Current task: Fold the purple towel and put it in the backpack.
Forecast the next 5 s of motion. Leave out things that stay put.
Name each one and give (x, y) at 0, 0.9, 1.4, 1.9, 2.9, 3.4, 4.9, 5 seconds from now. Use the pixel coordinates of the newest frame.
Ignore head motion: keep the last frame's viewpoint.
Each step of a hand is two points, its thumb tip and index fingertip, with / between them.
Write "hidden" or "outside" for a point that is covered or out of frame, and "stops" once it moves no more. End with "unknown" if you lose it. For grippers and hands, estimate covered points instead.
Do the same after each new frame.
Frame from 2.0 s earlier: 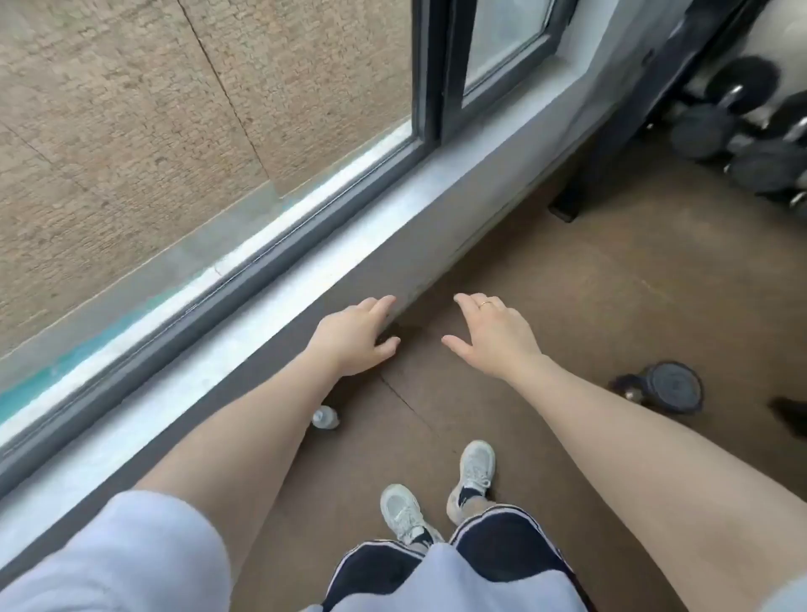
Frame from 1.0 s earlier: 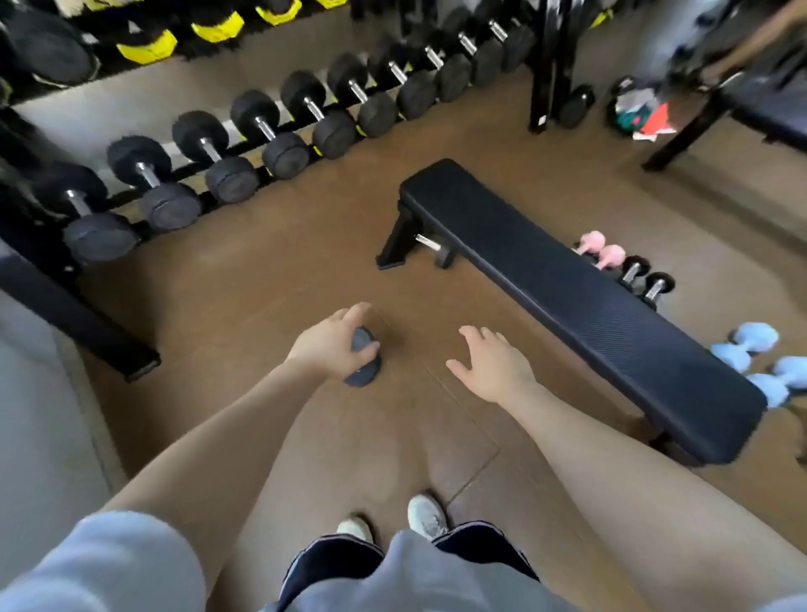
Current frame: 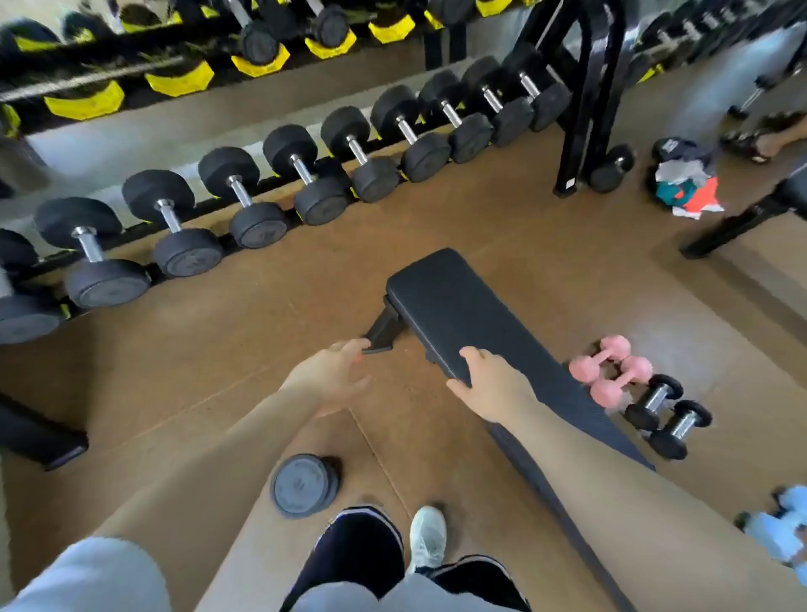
purple towel: (685, 153) (685, 153) (685, 153) (685, 153) (685, 153) (685, 153) (712, 140) (726, 129)
left hand: (369, 373)/(370, 333) (316, 124)/(326, 113) (424, 90)/(437, 83) (541, 70)/(554, 68) (743, 56)/(746, 59) (781, 42)/(781, 46) (715, 129)/(714, 131) (732, 116)/(731, 119)
right hand: (449, 373)/(459, 343) (366, 152)/(383, 151) (448, 129)/(464, 136) (556, 95)/(569, 106) (765, 83)/(771, 97) (797, 65)/(799, 75) (725, 139)/(725, 140) (742, 127)/(742, 128)

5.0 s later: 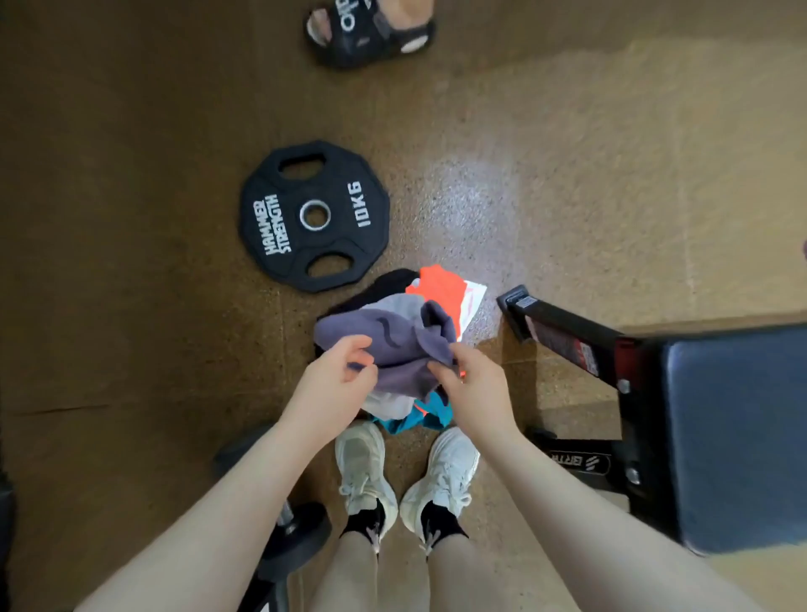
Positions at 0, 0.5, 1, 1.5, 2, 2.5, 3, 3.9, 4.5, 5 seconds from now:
purple towel: (388, 344) outside outside outside outside outside outside outside outside outside
left hand: (372, 362)/(373, 335) outside unknown

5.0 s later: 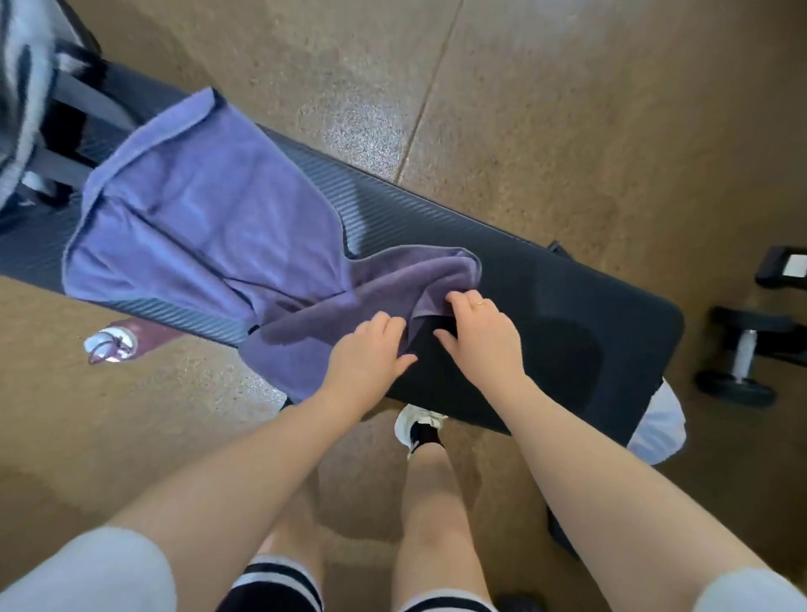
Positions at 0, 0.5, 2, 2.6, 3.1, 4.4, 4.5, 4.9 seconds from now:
purple towel: (258, 252) (325, 275) (349, 316) (292, 292) (274, 280) (408, 318) (416, 318) (409, 301)
left hand: (413, 350)/(400, 328) (473, 369)/(465, 372) (207, 290)/(205, 298) (113, 284)/(114, 292) (117, 268)/(127, 267) (491, 435)/(499, 446) (496, 439)/(505, 447) (441, 351)/(441, 344)
right hand: (439, 324)/(449, 295) (547, 320)/(540, 318) (241, 214)/(235, 205) (251, 141)/(267, 141) (222, 98)/(207, 101) (549, 296)/(540, 288) (550, 300)/(548, 295) (532, 298)/(536, 281)

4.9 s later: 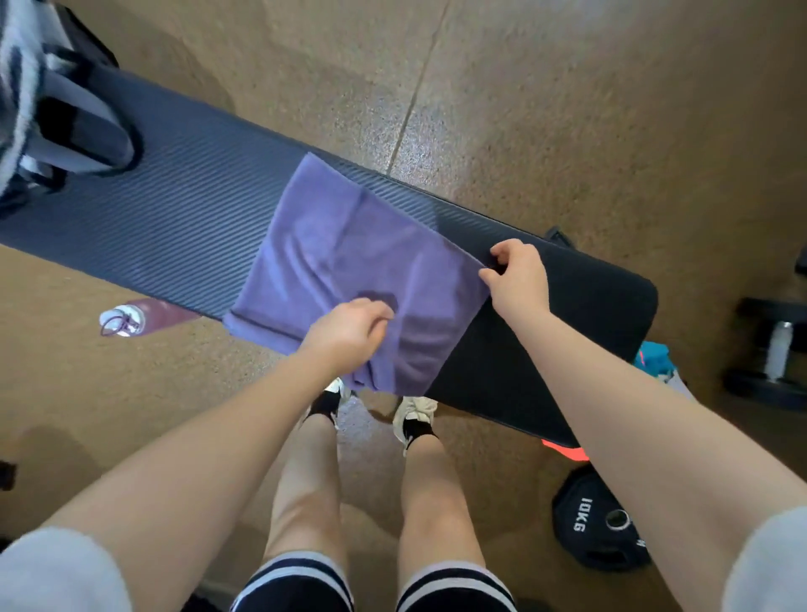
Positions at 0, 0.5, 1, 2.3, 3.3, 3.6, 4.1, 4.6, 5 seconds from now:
purple towel: (359, 271) (367, 280) (387, 262) (332, 265) (275, 290) (306, 266) (325, 256) (329, 252) (339, 258)
left hand: (384, 318)/(390, 314) (328, 167)/(332, 166) (285, 269)/(286, 256) (238, 335)/(239, 332) (151, 309)/(140, 315) (181, 217)/(173, 216) (229, 186)/(228, 191) (303, 262)/(306, 212) (306, 294)/(315, 207)
right hand: (483, 268)/(490, 253) (493, 253)/(489, 253) (450, 313)/(455, 303) (411, 381)/(416, 386) (410, 367)/(405, 360) (418, 294)/(430, 271) (436, 233)/(438, 240) (333, 258)/(356, 217) (400, 291)/(434, 254)

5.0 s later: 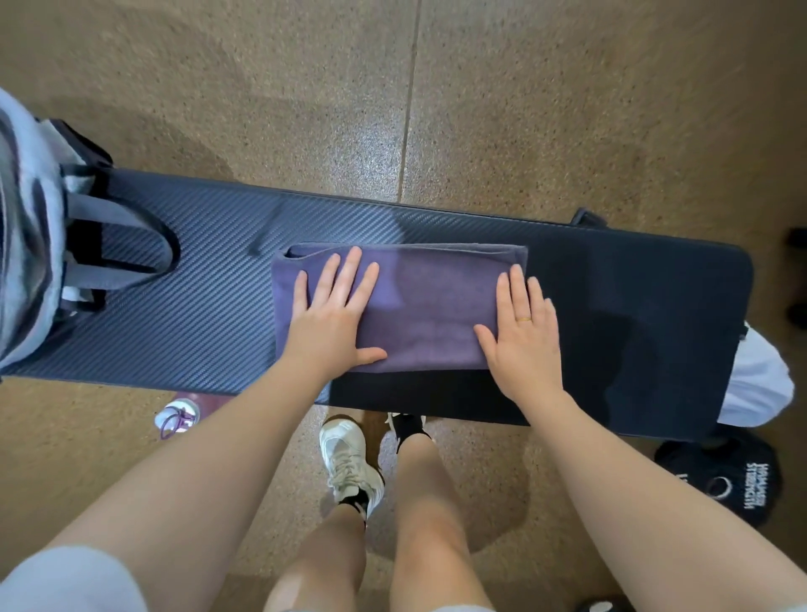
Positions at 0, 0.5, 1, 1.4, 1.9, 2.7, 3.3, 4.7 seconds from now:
purple towel: (406, 307) (399, 308) (360, 302) (353, 302) (337, 309) (298, 317) (307, 318) (100, 312)
gray backpack: (43, 233) (43, 233) (43, 233) (43, 233) (43, 233) (43, 233) (43, 233) outside
left hand: (381, 352)/(370, 261) (424, 356)/(439, 268) (383, 294)/(392, 278) (341, 299)/(339, 268) (284, 321)/(277, 333) (299, 399)/(312, 352) (292, 403)/(286, 360) outside
right hand: (478, 324)/(503, 276) (490, 309)/(511, 303) (374, 332)/(402, 266) (379, 352)/(372, 276) (353, 368)/(345, 292) (319, 352)/(286, 315) (347, 364)/(300, 329) outside

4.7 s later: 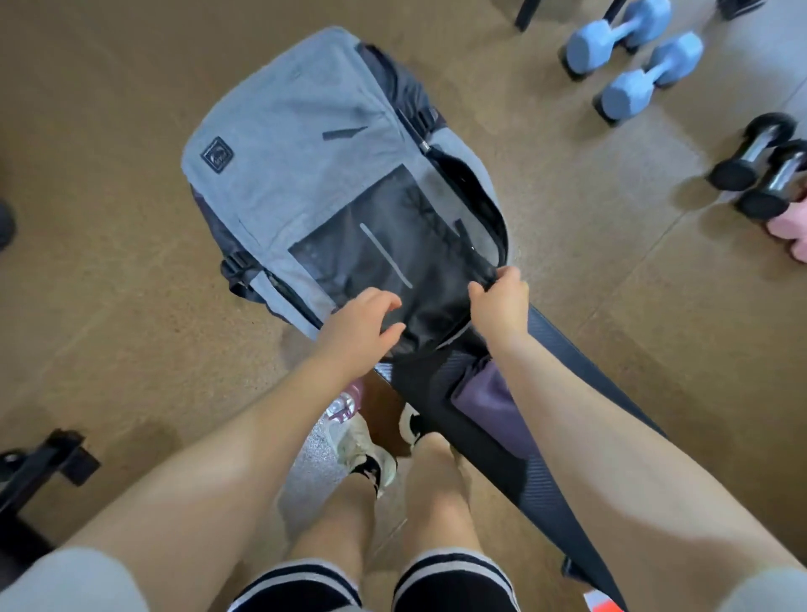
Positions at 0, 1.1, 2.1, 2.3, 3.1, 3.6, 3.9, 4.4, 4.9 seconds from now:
purple towel: (492, 401) (492, 401) (492, 401) (492, 401) (488, 417) (516, 395) (561, 335) (426, 215) (413, 210)
gray backpack: (347, 202) (349, 195) (371, 205) (355, 195) (356, 192) (356, 192) (356, 192) (351, 193) (353, 209)
left hand: (400, 317)/(398, 298) (358, 182)/(347, 181) (298, 193)/(299, 143) (315, 196)/(325, 144) (488, 333)/(491, 338) (503, 380)/(493, 332) (535, 321)/(546, 292) (370, 156)/(375, 129) (368, 171)/(374, 144)
right hand: (474, 280)/(495, 273) (422, 189)/(437, 120) (335, 212)/(337, 178) (361, 221)/(357, 212) (488, 405)/(502, 384) (516, 393)/(530, 383) (552, 344)/(555, 291) (438, 198)/(438, 211) (430, 187)/(429, 201)

